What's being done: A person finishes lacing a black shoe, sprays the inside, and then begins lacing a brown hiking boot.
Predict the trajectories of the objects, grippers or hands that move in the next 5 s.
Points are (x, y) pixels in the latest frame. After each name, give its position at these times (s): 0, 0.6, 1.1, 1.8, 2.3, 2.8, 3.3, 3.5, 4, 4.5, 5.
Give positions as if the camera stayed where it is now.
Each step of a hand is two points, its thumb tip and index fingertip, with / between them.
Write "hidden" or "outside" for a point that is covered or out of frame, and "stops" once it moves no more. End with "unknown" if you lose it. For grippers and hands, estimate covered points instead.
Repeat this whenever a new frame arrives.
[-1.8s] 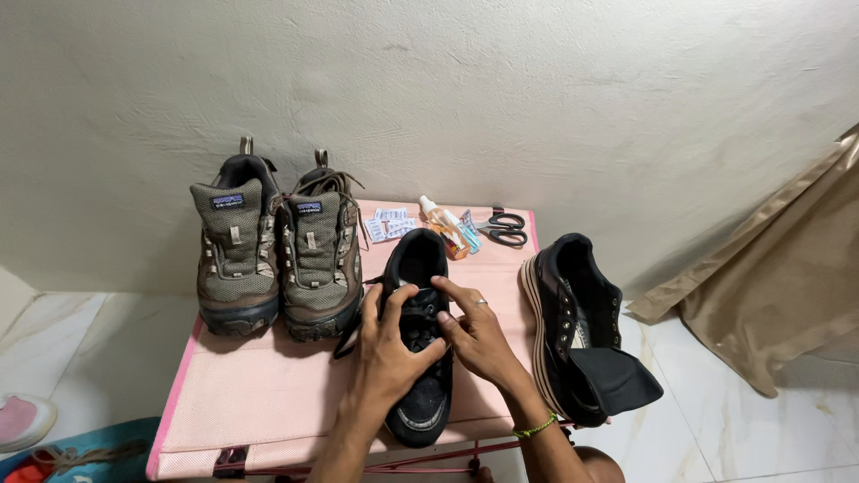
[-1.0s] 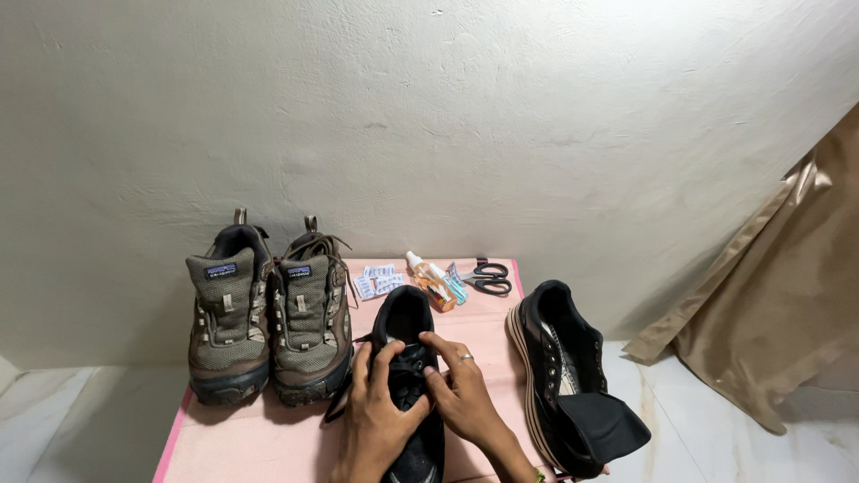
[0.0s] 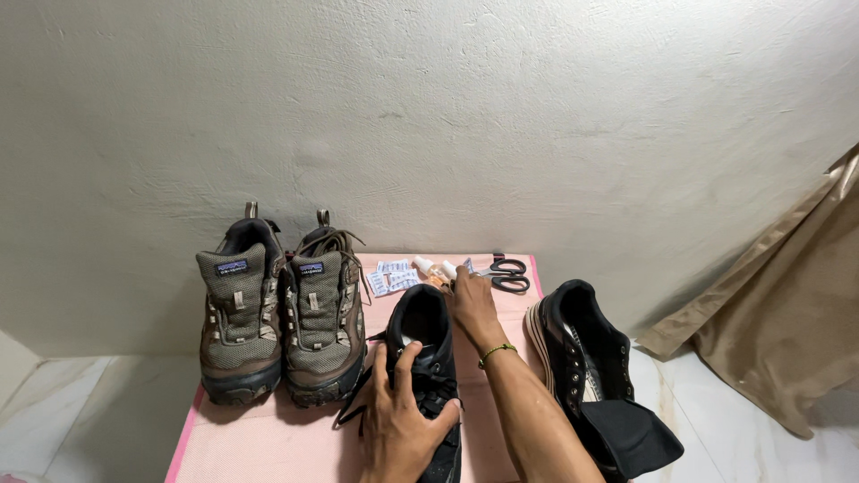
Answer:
small spray bottle: (435, 275) (439, 290) (470, 291) (451, 313) (441, 322) (441, 329) (438, 335) (437, 337) (476, 298) (453, 278) (465, 308)
left hand: (453, 407)/(416, 345) (439, 411)/(408, 348) (439, 412)/(399, 339) (441, 392)/(387, 339) (441, 395)/(390, 339) (439, 395)/(388, 339) (439, 395)/(389, 340) (439, 395)/(389, 340) (438, 395)/(393, 333) (437, 394)/(395, 336) (431, 396)/(408, 350)
right hand: (447, 290)/(459, 276) (456, 310)/(457, 305) (474, 313)/(464, 262) (474, 331)/(432, 282) (473, 333)/(429, 298) (469, 339)/(431, 302) (470, 333)/(424, 304) (473, 339)/(426, 305) (471, 300)/(497, 242) (455, 289)/(466, 264) (421, 284)/(415, 274)

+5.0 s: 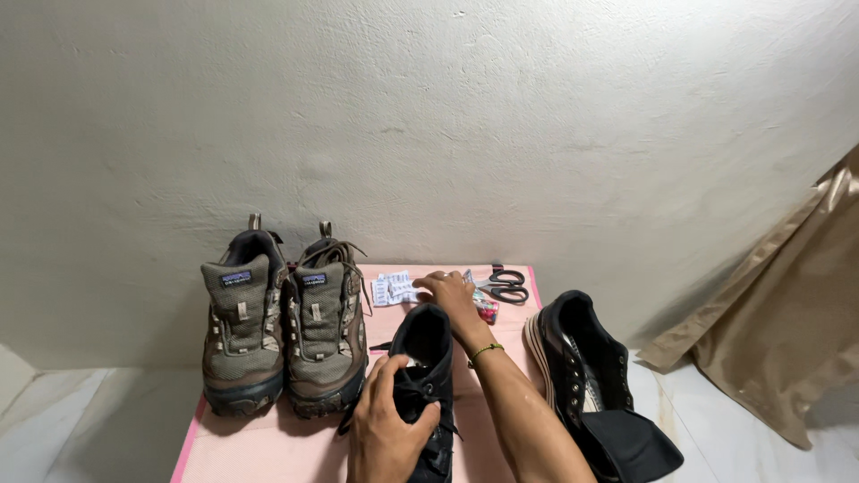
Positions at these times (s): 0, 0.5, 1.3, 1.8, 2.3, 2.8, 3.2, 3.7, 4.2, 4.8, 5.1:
black sneaker: (423, 400) (422, 396) (423, 404) (422, 404) (420, 409) (419, 414) (418, 414) (421, 406) (418, 402) (412, 336) (401, 315)
white silica gel packet: (401, 291) (399, 294) (445, 286) (422, 350) (408, 362) (409, 360) (410, 360) (410, 346) (410, 346) hidden hidden
left hand: (430, 406)/(407, 360) (433, 405)/(406, 359) (445, 411)/(407, 357) (444, 408)/(406, 359) (432, 405)/(399, 351) (418, 404)/(410, 362) (420, 401)/(401, 354) (427, 396)/(389, 356) (383, 382)/(385, 360) (386, 377)/(381, 355) (403, 385)/(394, 360)
right hand: (420, 295)/(414, 285) (406, 299)/(404, 294) (451, 284)/(451, 284) (431, 335)/(424, 324) (416, 374)/(411, 371) (440, 388)/(416, 380) (442, 385)/(422, 371) (434, 375)/(435, 349) (386, 415)/(435, 348) (399, 344)/(429, 282) (391, 320)/(412, 262)

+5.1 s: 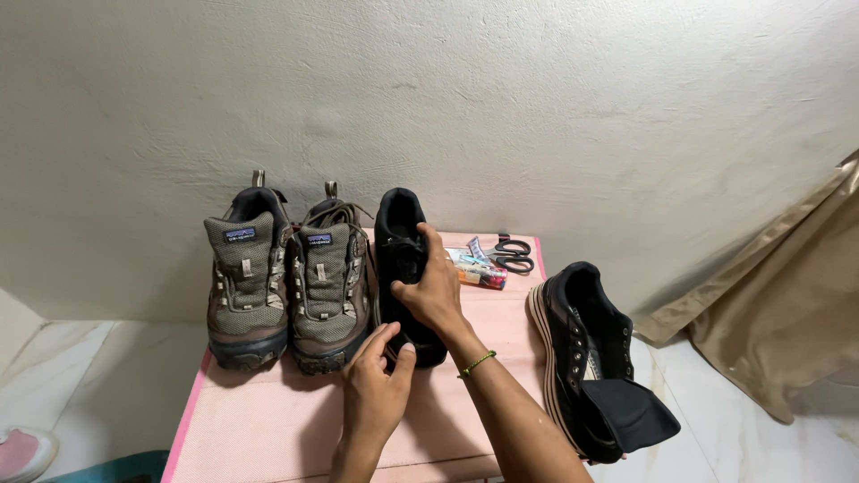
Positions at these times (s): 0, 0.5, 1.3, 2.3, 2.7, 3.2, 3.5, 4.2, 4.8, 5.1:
black sneaker: (407, 279) (405, 271) (433, 270) (454, 269) stops
black sneaker: (592, 364) (592, 364) (592, 364) (592, 364) (595, 355) (595, 341) (599, 347) (546, 348) (438, 365) (413, 362)
left hand: (407, 347)/(398, 323) (422, 360)/(403, 326) (425, 360)/(407, 325) (417, 362)/(406, 327) (420, 365)/(410, 327) (416, 364)/(398, 332) (424, 364)/(410, 333) (475, 398)/(450, 329) (429, 373)/(385, 323) (403, 360)/(400, 339)
right hand: (397, 284)/(419, 227) (391, 273)/(420, 222) (428, 280)/(458, 224) (530, 296)/(564, 262) (545, 313)/(568, 294) (547, 312)/(559, 288) (564, 320)/(566, 312) (526, 314)/(535, 287) (379, 318)/(400, 333) (371, 351)/(371, 356)

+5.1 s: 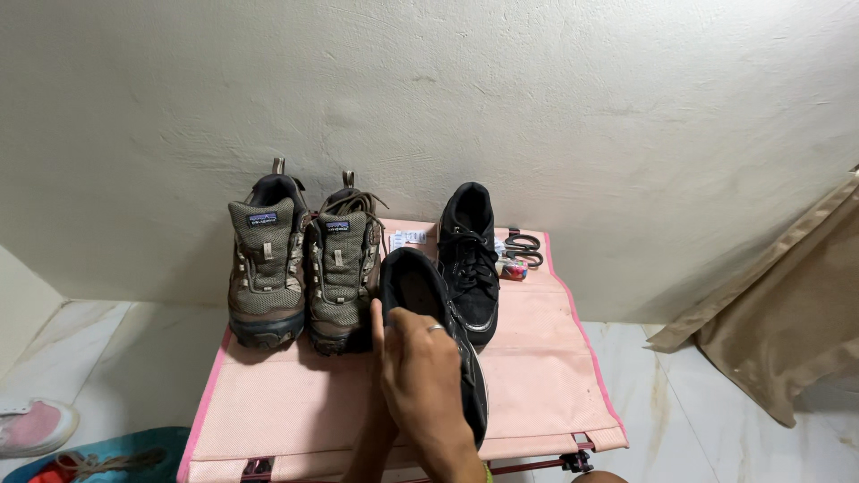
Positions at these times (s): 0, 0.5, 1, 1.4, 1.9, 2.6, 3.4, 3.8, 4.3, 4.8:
black sneaker: (432, 342) (430, 353) (414, 363) (402, 363) (395, 359) (423, 353) stops
black shoelace: hidden hidden hidden hidden hidden (556, 299) (465, 314) (445, 322) (468, 315) (416, 315)
left hand: (419, 344)/(416, 324) (415, 326)/(391, 296) (346, 324)/(357, 305) (352, 317)/(353, 302) (332, 317)/(338, 302) (370, 311)/(376, 297) (414, 323)/(412, 316) (297, 303)/(319, 306) (387, 318)/(414, 315) (278, 308)/(284, 295)
right hand: (392, 331)/(392, 336) (456, 321)/(459, 296) (466, 319)/(455, 305) (447, 317)/(440, 304) (444, 349)/(435, 351) (602, 268)/(606, 249) (511, 300)/(508, 305) (559, 281)/(557, 279) (445, 343)/(444, 306) (497, 310)/(487, 302)

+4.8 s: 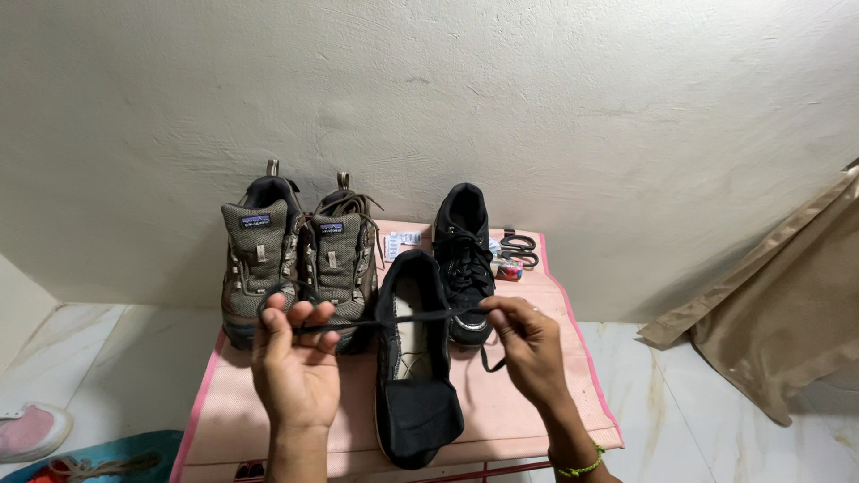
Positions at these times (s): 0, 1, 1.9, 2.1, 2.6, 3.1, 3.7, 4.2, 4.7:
black shoelace: (409, 318) (512, 339) (526, 332) (490, 337) (452, 351) (465, 349) (515, 333) stops
left hand: (271, 311)/(278, 298) (426, 463)/(446, 367) (395, 330)/(364, 323) (390, 331)/(381, 344) (430, 356)/(427, 353) (431, 352)/(426, 337) (411, 339)/(416, 338) (439, 359)/(440, 340) (438, 357)/(440, 344)
right hand: (491, 313)/(482, 305) (555, 297)/(571, 285) (446, 330)/(461, 303) (475, 327)/(480, 323) (467, 346)/(480, 341) (444, 367)/(452, 322) (437, 357)/(435, 350) (441, 347)/(447, 354) (439, 377)/(437, 351)

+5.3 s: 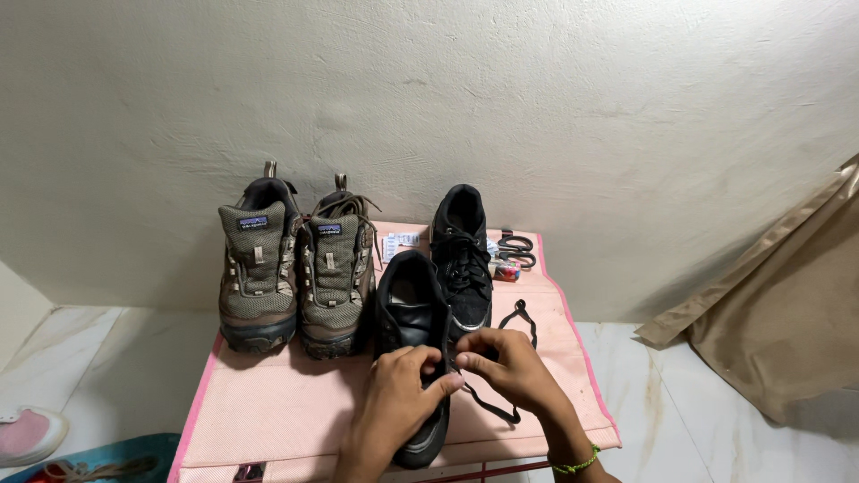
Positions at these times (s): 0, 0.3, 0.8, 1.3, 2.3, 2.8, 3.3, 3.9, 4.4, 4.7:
left hand: (462, 379)/(442, 361) (449, 362)/(442, 363) (438, 377)/(444, 354) (399, 345)/(407, 343) (386, 372)/(382, 354) (385, 376)/(387, 356) (379, 374)/(386, 356) (388, 375)/(390, 349) (307, 368)/(323, 341) (363, 339)/(346, 395)
right hand: (457, 358)/(459, 357) (458, 371)/(453, 369) (447, 375)/(452, 381) (446, 355)/(432, 340) (410, 368)/(419, 372) (410, 376)/(413, 381) (419, 371)/(419, 379) (397, 372)/(406, 378) (466, 352)/(429, 337) (474, 335)/(449, 318)

